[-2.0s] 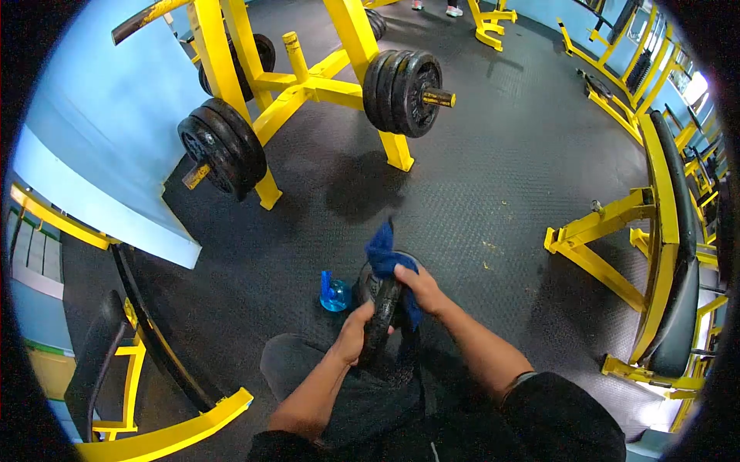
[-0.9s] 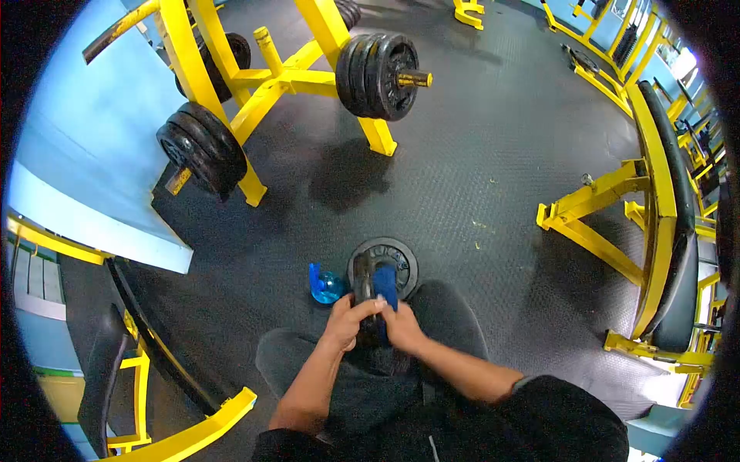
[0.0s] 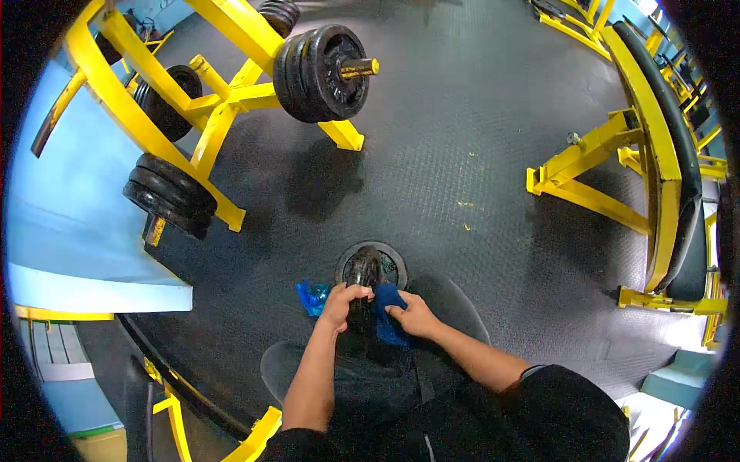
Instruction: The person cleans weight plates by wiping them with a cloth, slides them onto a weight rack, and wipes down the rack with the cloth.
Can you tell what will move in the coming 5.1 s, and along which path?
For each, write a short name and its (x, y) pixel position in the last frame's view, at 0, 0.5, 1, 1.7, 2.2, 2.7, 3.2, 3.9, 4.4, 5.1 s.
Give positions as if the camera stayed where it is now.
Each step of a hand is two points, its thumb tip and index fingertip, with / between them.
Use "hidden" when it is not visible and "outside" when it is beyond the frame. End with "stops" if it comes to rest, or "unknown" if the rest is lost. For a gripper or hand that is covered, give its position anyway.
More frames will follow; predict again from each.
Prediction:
black weight plate: (363, 286) (363, 284) (364, 291) (353, 286) (348, 298) (350, 286) (284, 379) hidden hidden (40, 136)
blue cloth: (390, 314) (380, 329) (376, 329) (379, 250) (380, 257) (378, 257) (385, 274) stops
left hand: (366, 291)/(369, 293) (368, 299)/(358, 278) (369, 308)/(359, 283) (367, 307)/(345, 278) (359, 318)/(341, 305) (363, 303)/(339, 293) (258, 427)/(253, 363) unknown
right hand: (387, 308)/(384, 301) (374, 309)/(367, 302) (380, 322)/(368, 310) (368, 267)/(370, 254) (356, 278)/(358, 263) (359, 272)/(360, 264) (326, 296)/(319, 332) unknown

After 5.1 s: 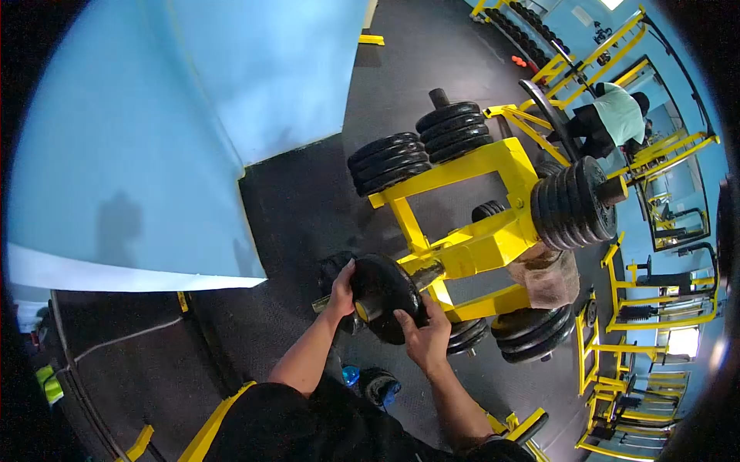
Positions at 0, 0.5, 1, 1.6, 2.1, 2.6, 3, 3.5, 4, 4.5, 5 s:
black weight plate: (385, 299) (430, 268) (436, 268) (443, 283) hidden hidden hidden hidden hidden hidden hidden
blue cloth: (387, 393) (387, 393) (387, 393) (387, 393) (387, 393) (391, 390) (403, 407) (404, 392) (381, 409) (378, 389) (368, 389)
blue spray bottle: (350, 375) (350, 375) (350, 375) (350, 375) (350, 375) (353, 372) (360, 413) (374, 407) (340, 383) stops
left hand: (348, 263)/(369, 265) (399, 236)/(418, 241) (394, 252)/(403, 249) (399, 409)/(390, 397) (352, 406)/(343, 394) (358, 378)/(354, 366) (368, 410)/(369, 403) (380, 406)/(379, 398) (348, 384)/(338, 374) (341, 398)/(331, 386) (365, 413)/(363, 404)
right hand: (401, 312)/(418, 298) (441, 288)/(464, 284) (454, 302)/(478, 296) (437, 419)/(447, 407) (389, 409)/(398, 403) (389, 395)/(396, 387) (405, 414)/(407, 410) (404, 397)/(410, 393) (382, 412)/(383, 406) (371, 396)/(374, 388) (365, 399)/(364, 392)

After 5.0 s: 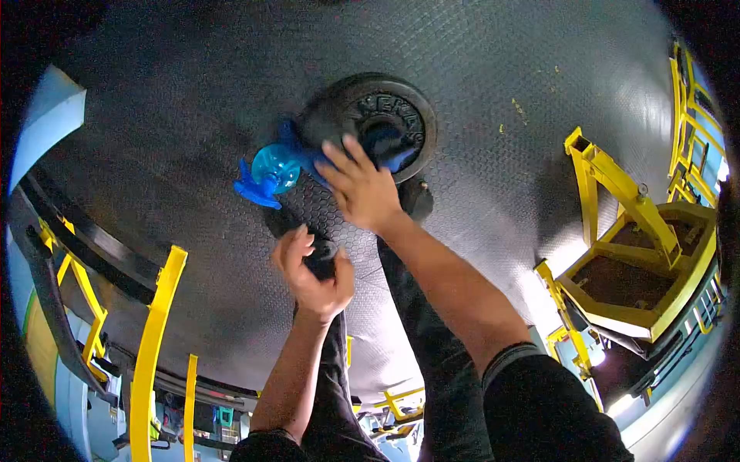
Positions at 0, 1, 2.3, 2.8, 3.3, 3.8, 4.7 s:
black weight plate: (382, 132) (418, 152) (345, 391) (373, 393) (383, 394) (368, 373) (415, 417)
blue cloth: (341, 152) (466, 209) (277, 272) (357, 362) (364, 313) (351, 333) (376, 135)
left hand: (337, 253)/(304, 230) (407, 230)/(401, 163) (321, 425)/(334, 345) (383, 428)/(365, 372) (370, 441)/(351, 380) (330, 393)/(336, 349) (421, 440)/(403, 403)
right hand: (334, 191)/(322, 170) (474, 280)/(485, 247) (330, 391)/(338, 334) (402, 429)/(406, 415) (360, 306)/(369, 290) (353, 296)/(356, 283) (380, 197)/(373, 196)

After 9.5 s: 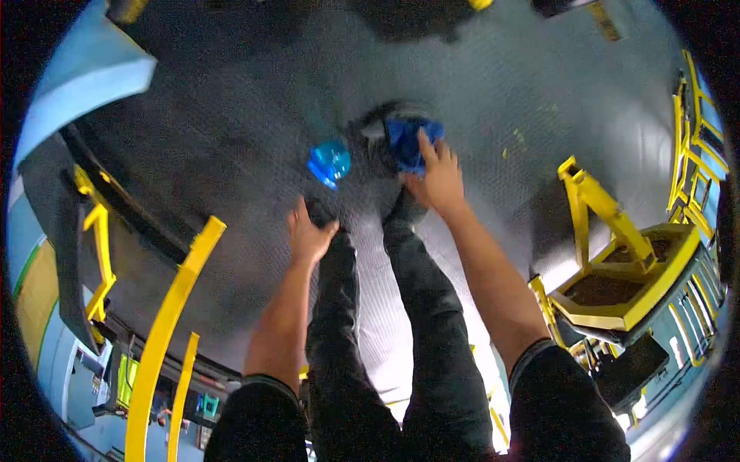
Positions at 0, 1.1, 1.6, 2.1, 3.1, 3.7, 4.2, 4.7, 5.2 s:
black weight plate: (398, 140) (398, 140) (398, 140) (398, 140) (410, 141) (415, 159) (420, 277) (411, 266) (408, 282)
blue cloth: (412, 141) (456, 150) (441, 126) (412, 155) (456, 183) (474, 231) (443, 229) (411, 266) (490, 295)
blue spray bottle: (330, 163) (378, 210) (403, 187) (326, 158) stops
left hand: (336, 227)/(296, 198) (387, 202)/(380, 184) (406, 189)/(402, 165) (338, 163)/(311, 143) (412, 182)/(415, 152) (404, 192)/(407, 162) (409, 311)/(408, 275) (396, 319)/(401, 272) (389, 283)/(386, 253)
right hand: (405, 178)/(423, 134) (464, 149)/(483, 150) (442, 130)/(454, 121) (410, 190)/(408, 180) (476, 180)/(478, 178) (471, 250)/(479, 235) (448, 224)/(425, 211) (408, 260)/(390, 247) (481, 306)/(478, 281)

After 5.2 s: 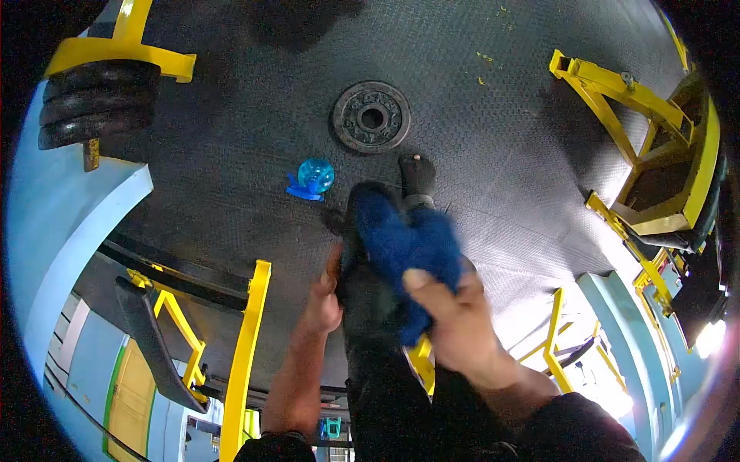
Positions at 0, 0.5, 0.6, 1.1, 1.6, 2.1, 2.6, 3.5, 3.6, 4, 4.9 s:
black weight plate: (370, 263) (353, 269) (359, 262) (356, 260) (350, 251) (346, 255) (344, 252) outside hidden hidden hidden
blue cloth: (410, 256) (362, 215) (354, 222) (364, 286) (351, 235) (363, 280) (373, 116) (366, 118) stops
left hand: (329, 273)/(351, 242) (345, 311)/(352, 272) (355, 300)/(356, 270) (345, 279)/(356, 263) (345, 268)/(352, 252) (346, 273)/(348, 258) (347, 270)/(348, 261) outside unknown
right hand: (411, 271)/(410, 243) (359, 249)/(357, 228) (359, 249)/(362, 251) (368, 310)/(365, 299) (353, 256)/(355, 231) (382, 277)/(385, 279) (379, 133)/(401, 135) outside/(512, 406) unknown

